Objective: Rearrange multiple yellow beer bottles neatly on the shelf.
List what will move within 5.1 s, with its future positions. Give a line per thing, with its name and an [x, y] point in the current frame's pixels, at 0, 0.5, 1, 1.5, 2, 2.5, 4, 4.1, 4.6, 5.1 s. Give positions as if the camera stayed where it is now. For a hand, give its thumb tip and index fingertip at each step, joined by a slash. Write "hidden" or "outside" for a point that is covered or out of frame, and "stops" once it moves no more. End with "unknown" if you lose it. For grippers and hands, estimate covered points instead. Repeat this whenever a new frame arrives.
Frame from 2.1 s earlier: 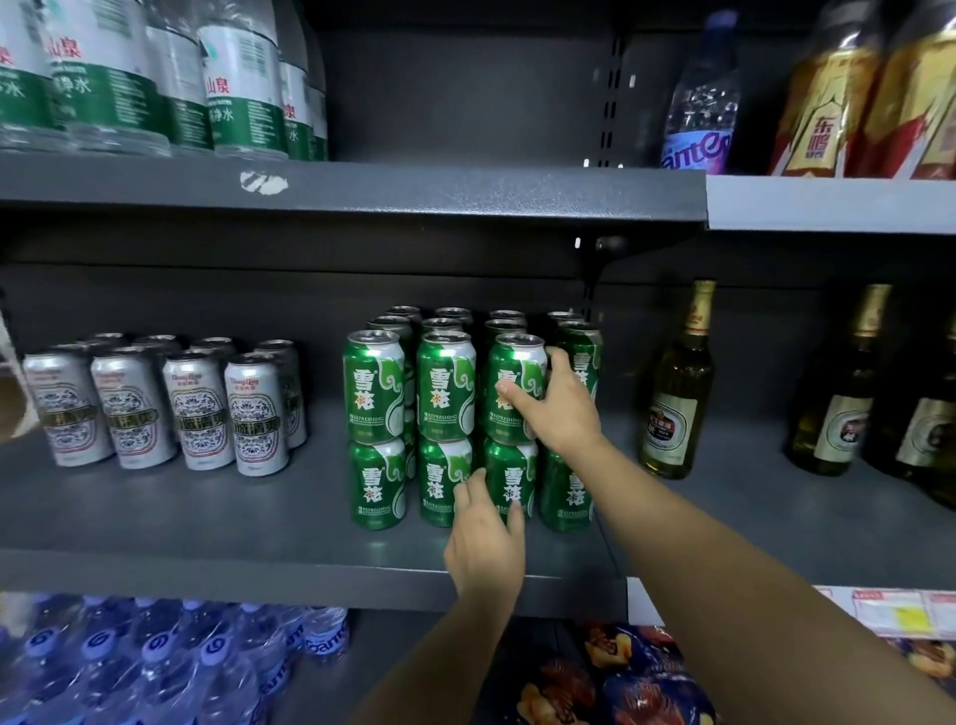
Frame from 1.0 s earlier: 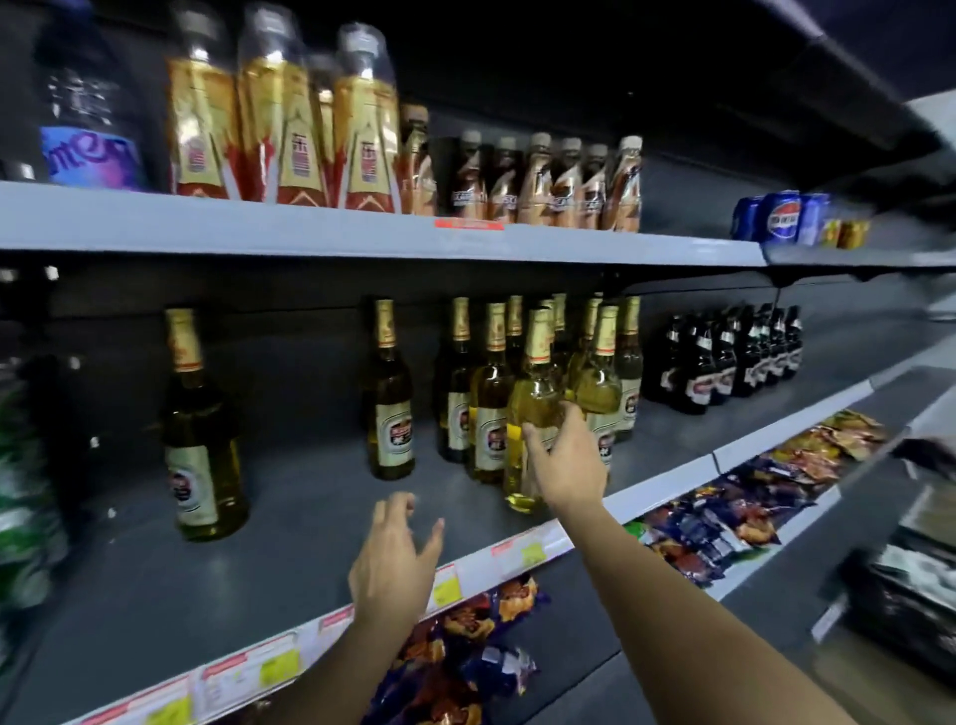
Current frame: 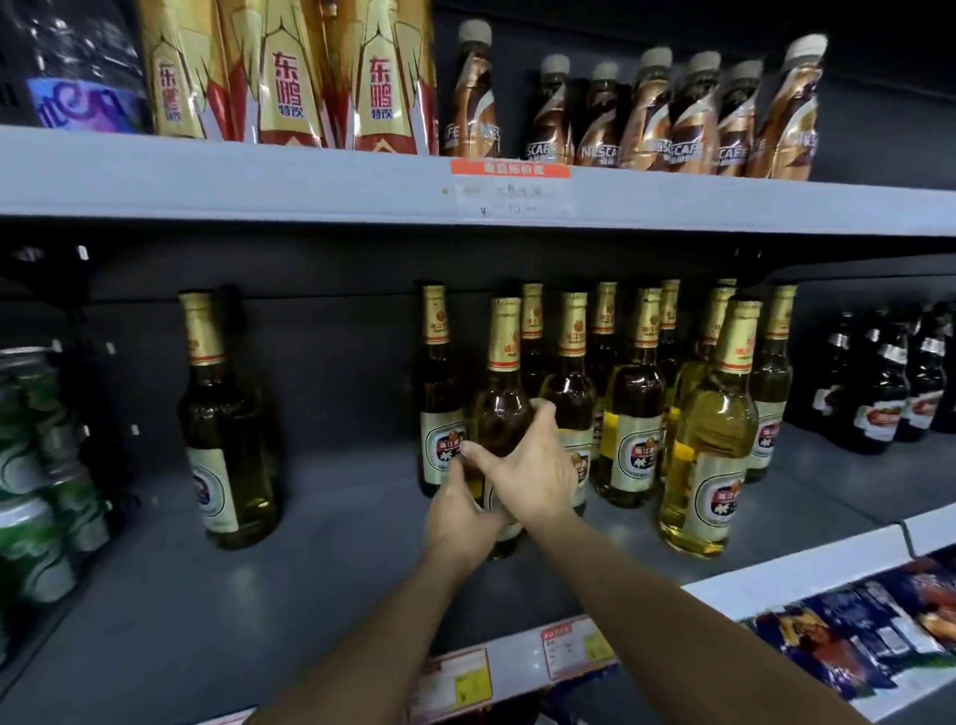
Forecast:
yellow beer bottle with gold foil neck: [223, 433] [223, 433] [223, 433] [223, 433] [223, 433] [248, 425] [257, 413] [246, 418] [242, 417] [253, 416]
yellow beer bottle with gold foil neck: [502, 431] [466, 421] [467, 423] [469, 422] [471, 426] [396, 466] [396, 466] [396, 466] [396, 466] [389, 428]
left hand: [518, 500]/[473, 449] [472, 499]/[456, 448] [443, 441]/[421, 415] [447, 442]/[424, 416] [242, 451]/[148, 439] [276, 496]/[228, 469] [248, 524]/[211, 486] [235, 528]/[197, 494] [270, 504]/[236, 473] [278, 482]/[208, 454]
right hand: [461, 443]/[526, 402] [452, 478]/[486, 438] [447, 497]/[494, 443] [450, 498]/[495, 444] [446, 498]/[493, 447] [267, 444]/[315, 407] [244, 457]/[282, 443] [271, 441]/[309, 429] [445, 419]/[529, 401] [356, 451]/[418, 440]

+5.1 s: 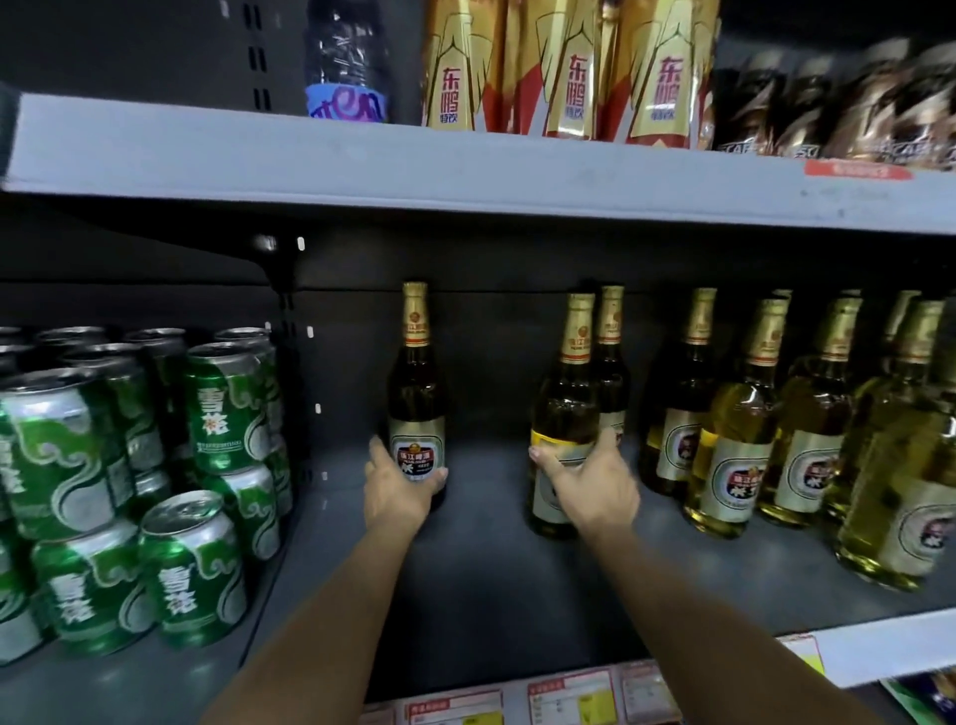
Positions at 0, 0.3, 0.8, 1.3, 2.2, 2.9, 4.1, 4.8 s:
yellow beer bottle with gold foil neck: [566, 426] [509, 410] stops
yellow beer bottle with gold foil neck: [742, 433] [742, 433] [742, 433] [742, 433] [466, 436] [420, 435] [418, 448] [418, 448]
yellow beer bottle with gold foil neck: [919, 481] [919, 481] [919, 481] [919, 481] [919, 481] [919, 481] [913, 463] [659, 431]
left hand: [445, 470]/[377, 437] [437, 476]/[398, 446] [433, 477]/[395, 445] [453, 468]/[409, 453] [461, 498]/[426, 466] [427, 506]/[409, 487] [741, 533]/[719, 511] [650, 496]/[599, 467]
right hand: [534, 447]/[587, 440] [478, 433]/[532, 424] [475, 422]/[530, 415] [717, 413]/[800, 420] [419, 464]/[495, 446] [392, 490]/[452, 443] [887, 468]/outside [618, 465]/[686, 450]

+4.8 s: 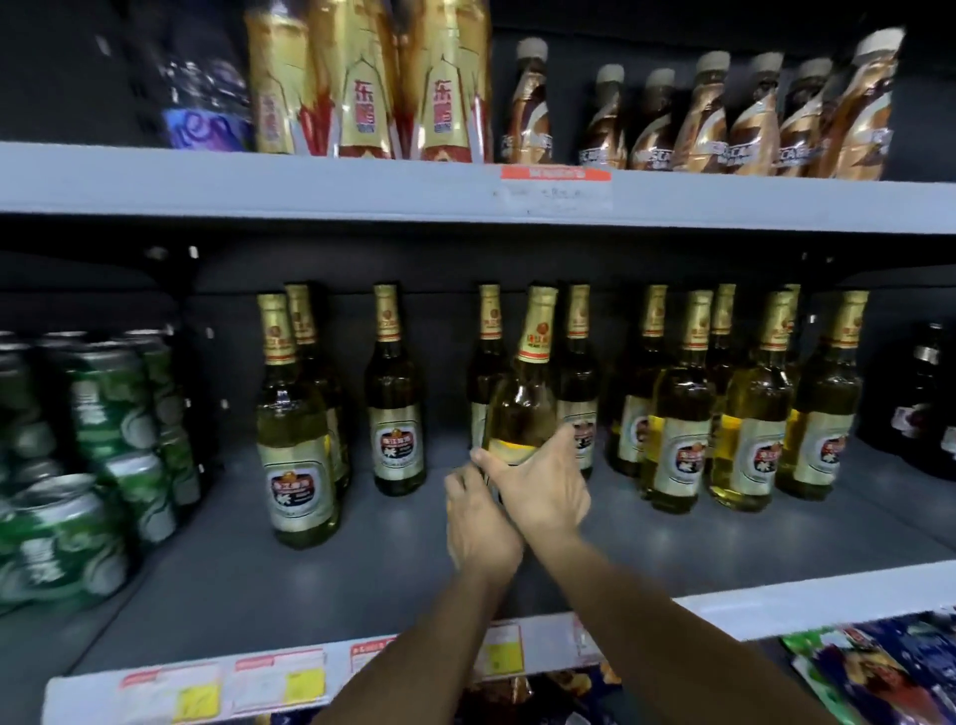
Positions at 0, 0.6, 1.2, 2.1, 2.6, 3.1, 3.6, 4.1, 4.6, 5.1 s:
yellow beer bottle with gold foil neck: [394, 404] [394, 404] [404, 385] [411, 384] stops
yellow beer bottle with gold foil neck: [523, 419] [402, 426] [390, 420] [396, 421] [395, 426] stops
yellow beer bottle with gold foil neck: [683, 416] [683, 416] [683, 416] [683, 416] [683, 416] [683, 416] [683, 416] [674, 409] [525, 415] [495, 412]
left hand: [507, 478]/[471, 453] [434, 487]/[391, 469] [418, 485]/[367, 452] [424, 481]/[378, 453] [425, 485]/[382, 457] [423, 490]/[382, 458] [481, 471]/[443, 457] [597, 506]/[571, 466] [521, 460]/[504, 451] [506, 475]/[470, 442]
right hand: [471, 448]/[543, 434] [402, 429]/[425, 420] [384, 359]/[398, 353] [414, 338]/[426, 330] [511, 393]/[526, 395] [476, 442]/[512, 430] [647, 414]/[682, 408] [648, 427]/[705, 419] [493, 443]/[553, 428] [474, 456]/[524, 414]

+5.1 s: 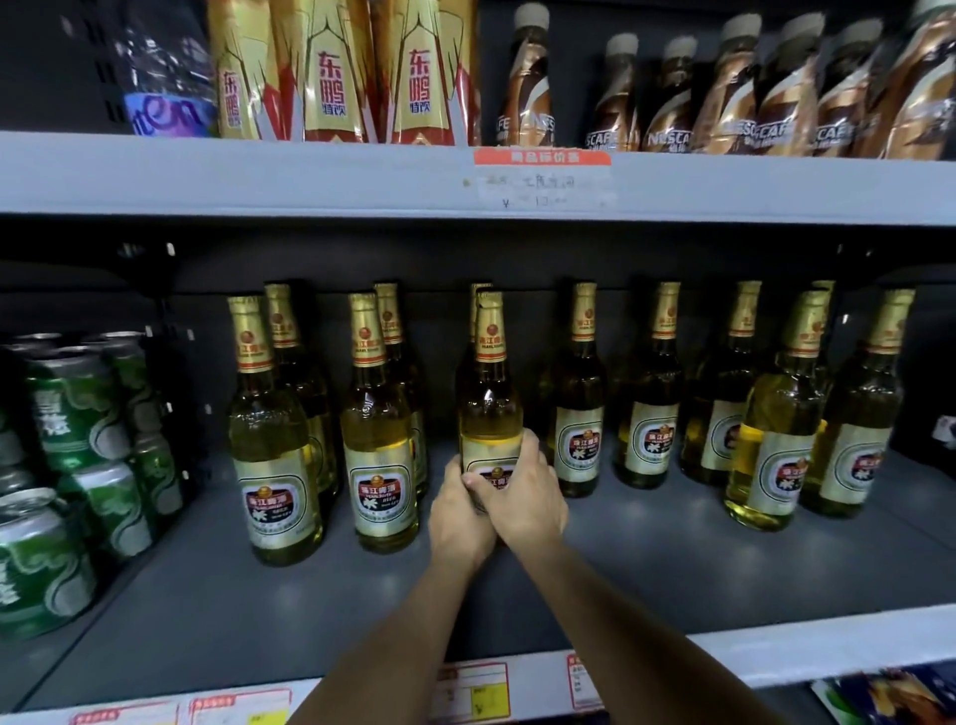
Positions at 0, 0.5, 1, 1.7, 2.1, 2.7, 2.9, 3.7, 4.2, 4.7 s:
yellow beer bottle with gold foil neck: [780, 425] [786, 417] [760, 418] [598, 421] [594, 420] [602, 427] stops
yellow beer bottle with gold foil neck: [862, 417] [862, 417] [862, 417] [862, 417] [862, 417] [862, 417] [858, 414] [693, 415] stops
yellow beer bottle with gold foil neck: [817, 374] [817, 374] [817, 374] [817, 374] [817, 374] [817, 374] [817, 374] [817, 374] [817, 374] [797, 385]
left hand: [501, 489]/[464, 452] [569, 509]/[546, 492] [670, 515]/[661, 493] [606, 490]/[568, 454] [598, 491]/[566, 451] [742, 489]/[717, 465] [790, 499]/[757, 470] [696, 468]/[650, 431] [737, 493]/[715, 469] [765, 434]/[681, 420]
right hand: [466, 469]/[522, 423] [756, 433]/[808, 425] [734, 443]/[786, 429] [573, 463]/[625, 417] [578, 478]/[610, 438] [846, 417]/[917, 396] [836, 439]/[867, 419] [675, 449]/[713, 420] [766, 403]/[781, 393] [781, 386]/[797, 390]

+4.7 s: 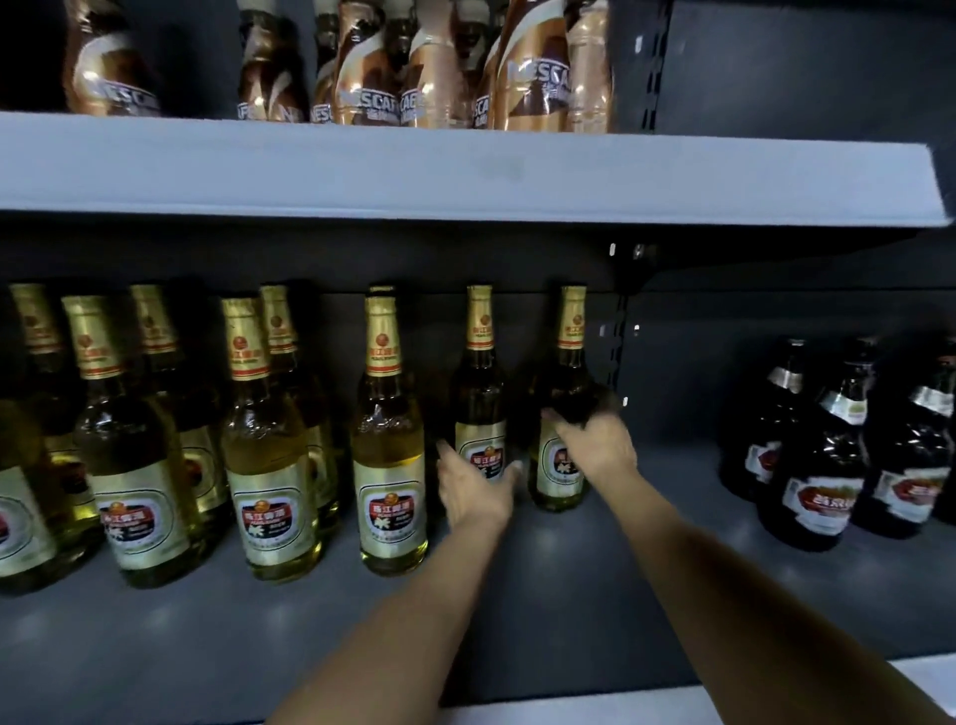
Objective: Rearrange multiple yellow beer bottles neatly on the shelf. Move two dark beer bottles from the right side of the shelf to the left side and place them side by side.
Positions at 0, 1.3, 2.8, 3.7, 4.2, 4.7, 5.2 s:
yellow beer bottle with gold foil neck: [563, 407] [556, 430] [514, 449] stops
yellow beer bottle with gold foil neck: [480, 404] [504, 410] [522, 400] stops
left hand: [519, 462]/[442, 442] [506, 515]/[473, 473] [848, 522]/[808, 489] outside outside outside outside
right hand: [540, 407]/[582, 410] [520, 455]/[584, 424] [953, 451]/outside outside outside outside outside

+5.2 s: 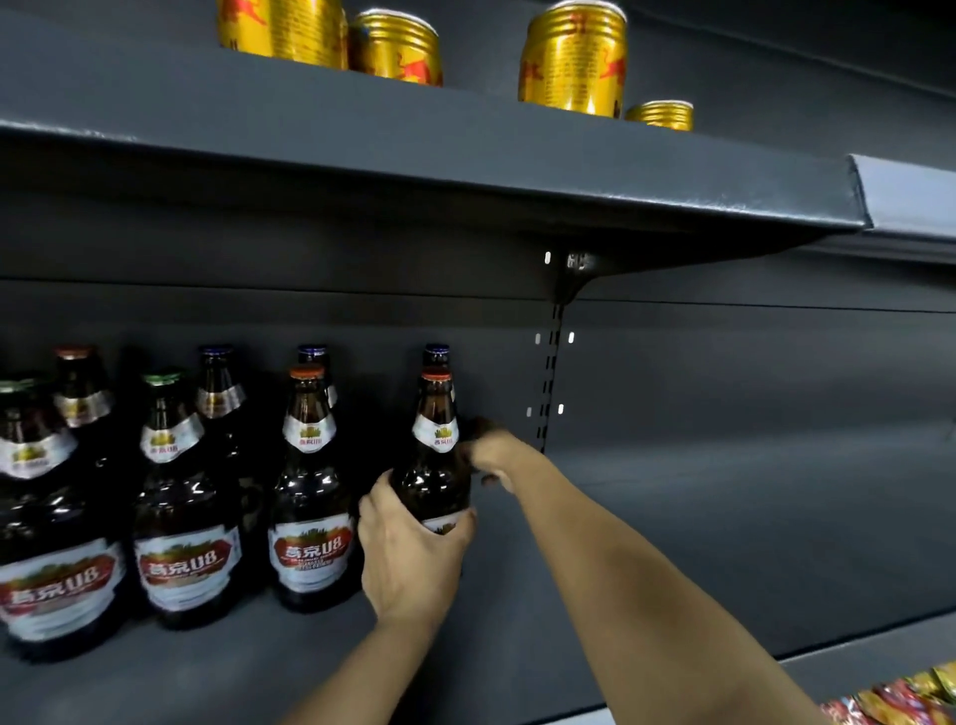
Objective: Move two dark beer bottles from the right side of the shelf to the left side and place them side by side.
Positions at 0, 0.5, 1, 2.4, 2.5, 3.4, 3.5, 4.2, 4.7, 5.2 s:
dark beer bottle with red cap: [432, 481] [435, 476] [421, 537] outside outside outside outside outside outside outside
dark beer bottle with blue cap: [436, 426] [487, 445] [566, 540] outside outside outside outside outside stops
left hand: [472, 508]/[392, 466] [481, 507]/[406, 467] [485, 580]/[382, 526] outside outside outside outside outside outside outside
right hand: [449, 451]/[442, 444] [461, 449]/[497, 444] [530, 523]/[576, 518] outside outside outside outside outside outside outside

